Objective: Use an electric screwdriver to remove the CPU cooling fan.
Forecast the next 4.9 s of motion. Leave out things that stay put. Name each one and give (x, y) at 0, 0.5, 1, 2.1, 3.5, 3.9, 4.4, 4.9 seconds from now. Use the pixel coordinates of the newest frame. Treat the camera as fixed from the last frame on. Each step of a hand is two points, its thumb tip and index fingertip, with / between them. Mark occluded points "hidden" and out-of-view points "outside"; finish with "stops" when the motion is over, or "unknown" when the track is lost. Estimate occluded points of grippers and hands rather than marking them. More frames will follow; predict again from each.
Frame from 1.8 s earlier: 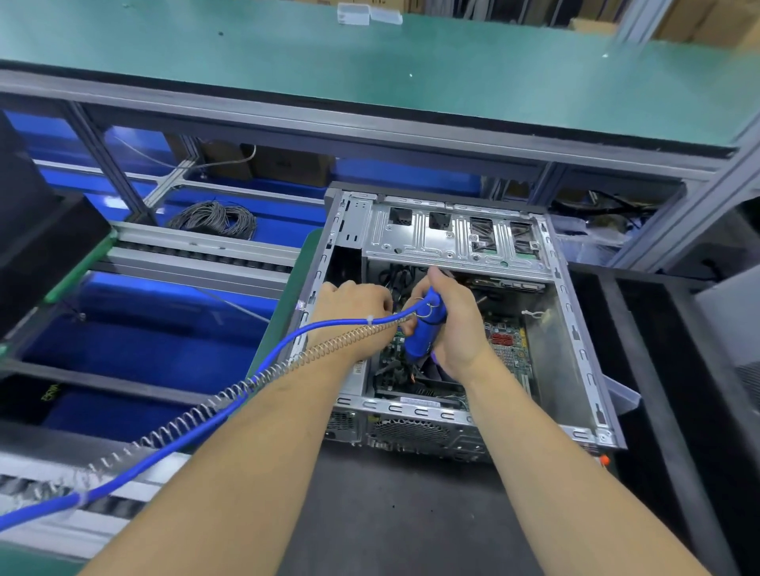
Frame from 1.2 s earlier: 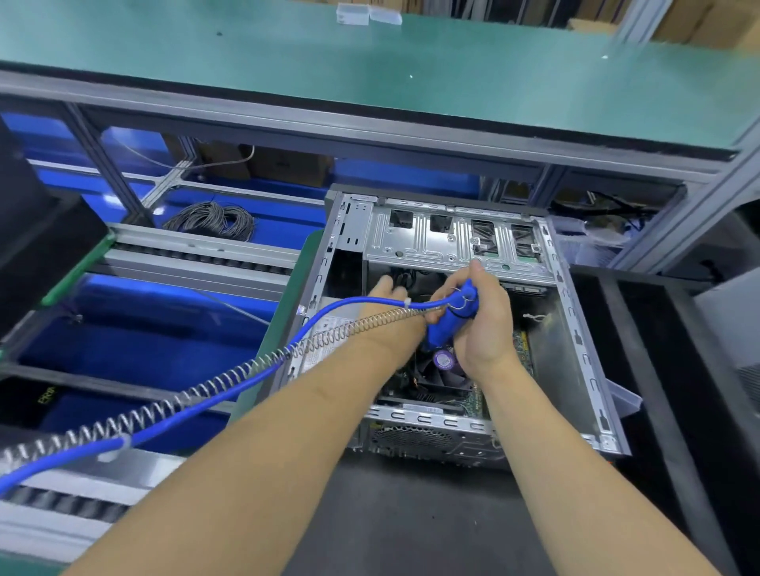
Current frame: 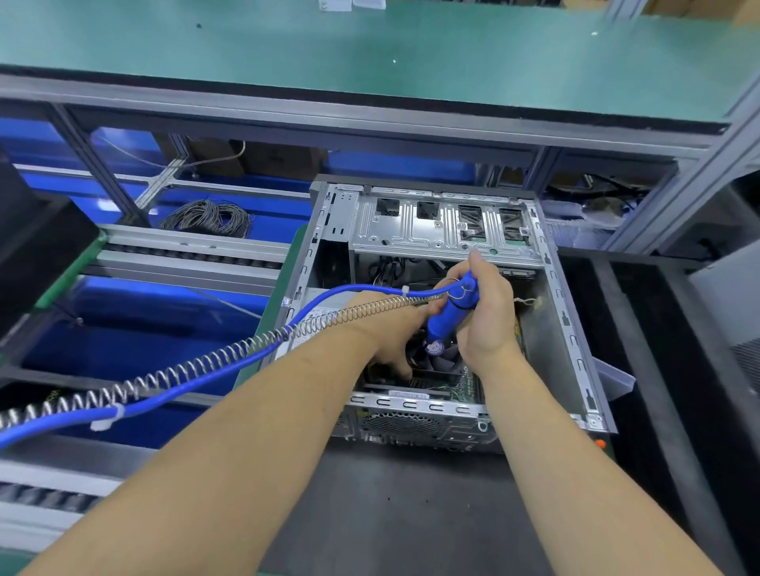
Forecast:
blue electric screwdriver: (452, 309) (460, 307) (487, 294) (481, 305) (493, 313) (487, 328) (484, 332) (504, 319)
left hand: (410, 378)/(442, 304) (409, 376)/(438, 313) (455, 385)/(437, 317) (441, 383)/(433, 335) (446, 389)/(442, 333) (447, 387)/(447, 335) (447, 388)/(435, 339) (445, 382)/(439, 326)
right hand: (467, 254)/(449, 288) (478, 254)/(455, 288) (497, 239)/(488, 272) (488, 257)/(480, 283) (506, 256)/(486, 293) (492, 273)/(485, 308) (486, 290)/(479, 318) (526, 268)/(499, 304)

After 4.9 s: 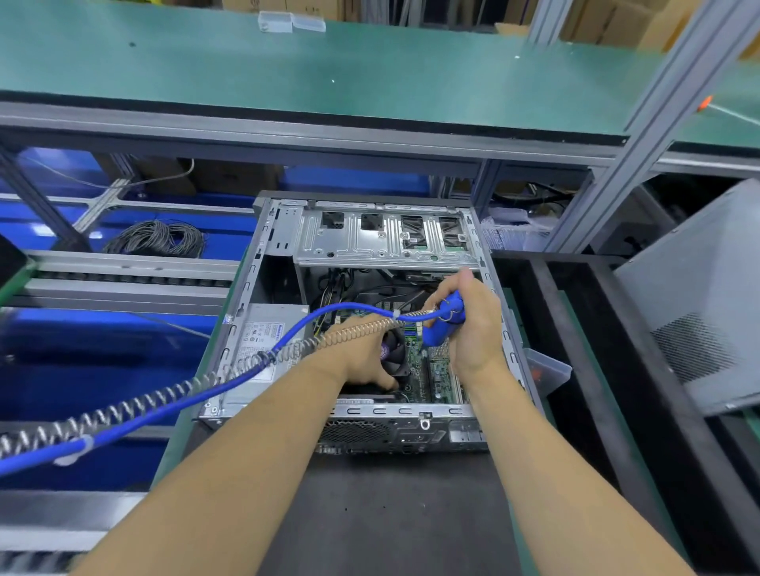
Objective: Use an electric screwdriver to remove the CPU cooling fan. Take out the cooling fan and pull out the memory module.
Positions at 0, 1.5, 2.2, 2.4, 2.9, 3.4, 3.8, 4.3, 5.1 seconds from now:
blue electric screwdriver: (443, 321) (288, 506) (311, 494) stops
CPU cooling fan with heatsink: (388, 354) (388, 354) (386, 356) (384, 358) (406, 293) (487, 270) (637, 322) (704, 458) (665, 470)
left hand: (396, 387)/(389, 332) (279, 376)/(281, 360) (347, 355)/(343, 357) (342, 351)/(339, 357) (364, 282)/(352, 268) (517, 281)/(459, 249) (680, 339)/(594, 292) (718, 449)/(636, 376) (645, 417)/(627, 388)
right hand: (455, 272)/(435, 307) (277, 518)/(238, 475) (392, 377)/(381, 323) (392, 389)/(378, 319) (398, 313)/(410, 244) (511, 272)/(498, 255) (679, 304)/(644, 314) (695, 433)/(703, 453) (688, 449)/(687, 471)

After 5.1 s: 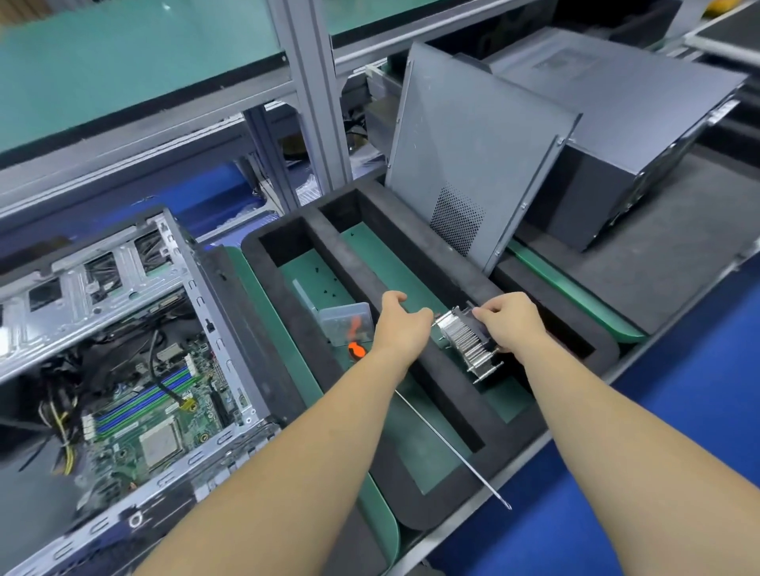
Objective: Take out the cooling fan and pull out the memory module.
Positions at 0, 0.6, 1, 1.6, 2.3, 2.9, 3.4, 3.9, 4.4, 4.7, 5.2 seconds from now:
CPU cooling fan with heatsink: (470, 342) (449, 333) stops
square CPU chip: (160, 442) (160, 442) (160, 442) (160, 442) (160, 442) (160, 442) (160, 442) (160, 442) (160, 442) (154, 439) (144, 434)
left hand: (420, 316)/(405, 296) (372, 270)/(383, 256) (86, 392)/(99, 387) (137, 469)/(138, 461) (151, 486)/(126, 468) (152, 487)/(134, 467) (156, 479)/(131, 469) (157, 482)/(127, 475) (158, 481)/(131, 472) (161, 482)/(141, 469) (165, 478)/(150, 464)
right hand: (478, 313)/(486, 331) (385, 256)/(397, 273) (129, 341)/(125, 342) (180, 379)/(168, 374) (188, 457)/(190, 425) (191, 443)/(184, 440) (156, 395)/(166, 393) (163, 454)/(168, 433) (168, 444)/(165, 429) (162, 456)/(159, 441) (159, 451)/(148, 437)

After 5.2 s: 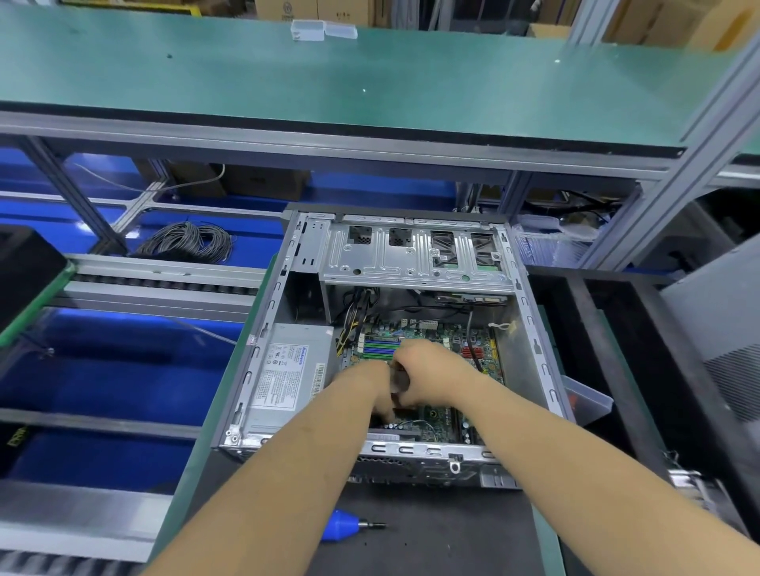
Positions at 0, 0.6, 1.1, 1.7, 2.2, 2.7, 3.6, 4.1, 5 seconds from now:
square CPU chip: (399, 379) (490, 316) (556, 324) (580, 326) (555, 346) (523, 370) hidden hidden hidden
left hand: (392, 422)/(381, 400) (516, 350)/(499, 323) (553, 345)/(576, 259) (560, 336)/(613, 258) (525, 302)/(519, 283) (451, 320)/(454, 326) (349, 323)/(346, 335) (359, 328)/(347, 331) (355, 328)/(349, 337)
right hand: (402, 400)/(405, 385) (501, 317)/(501, 297) (557, 349)/(541, 297) (573, 338)/(561, 298) (563, 360)/(551, 337) (539, 373)/(528, 355) (452, 336)/(460, 353) (456, 343)/(456, 347) (458, 344)/(453, 350)

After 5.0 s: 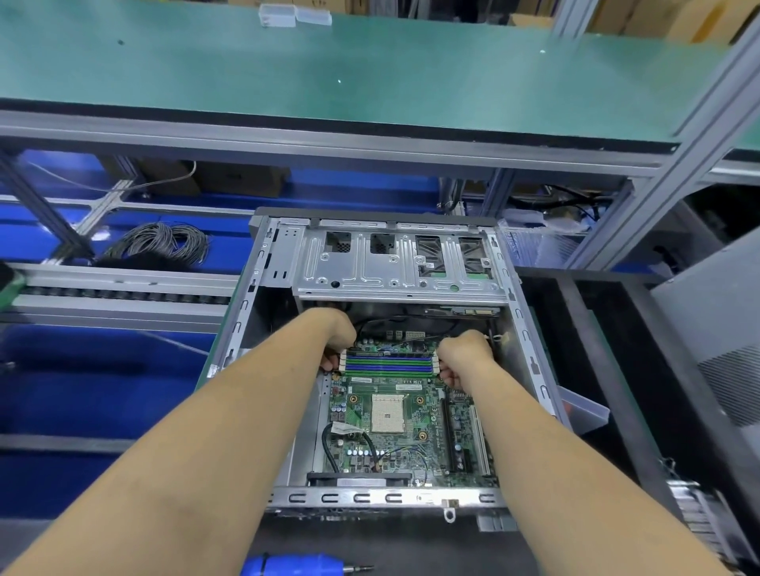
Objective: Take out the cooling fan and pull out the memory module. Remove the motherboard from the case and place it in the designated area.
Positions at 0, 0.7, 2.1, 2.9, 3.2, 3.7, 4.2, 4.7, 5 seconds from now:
green memory module: (389, 356) (389, 356) (389, 356) (397, 354) (402, 350) (494, 301) (555, 395) (543, 387) (540, 392)
left hand: (336, 341)/(331, 350) (336, 338)/(333, 346) (334, 351)/(328, 367) (350, 343)/(365, 344) (359, 338)/(369, 336) (479, 279)/(485, 246) (537, 326)/(523, 325) (534, 326)/(522, 332) (533, 325)/(521, 332)
right hand: (447, 354)/(442, 360) (446, 352)/(442, 361) (449, 356)/(443, 364) (431, 351)/(425, 353) (437, 353)/(431, 354) (490, 333)/(501, 335) (556, 389)/(562, 390) (558, 399)/(549, 393) (553, 397)/(544, 393)

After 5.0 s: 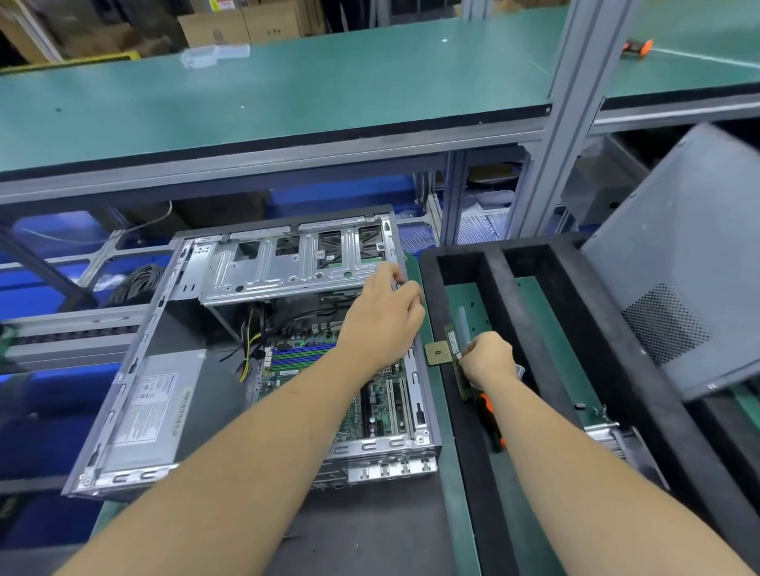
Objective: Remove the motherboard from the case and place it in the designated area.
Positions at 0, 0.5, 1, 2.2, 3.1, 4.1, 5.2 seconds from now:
left hand: (413, 296)/(410, 305) (398, 292)/(402, 282) (251, 341)/(254, 350) (255, 339)/(255, 350) (256, 340)/(255, 350) (256, 339)/(256, 350) (293, 345)/(277, 355)
right hand: (474, 363)/(469, 361) (455, 325)/(454, 334) (336, 384)/(345, 385) (395, 389)/(402, 389) (395, 389)/(406, 384) (401, 395)/(409, 395) (371, 405)/(372, 405)

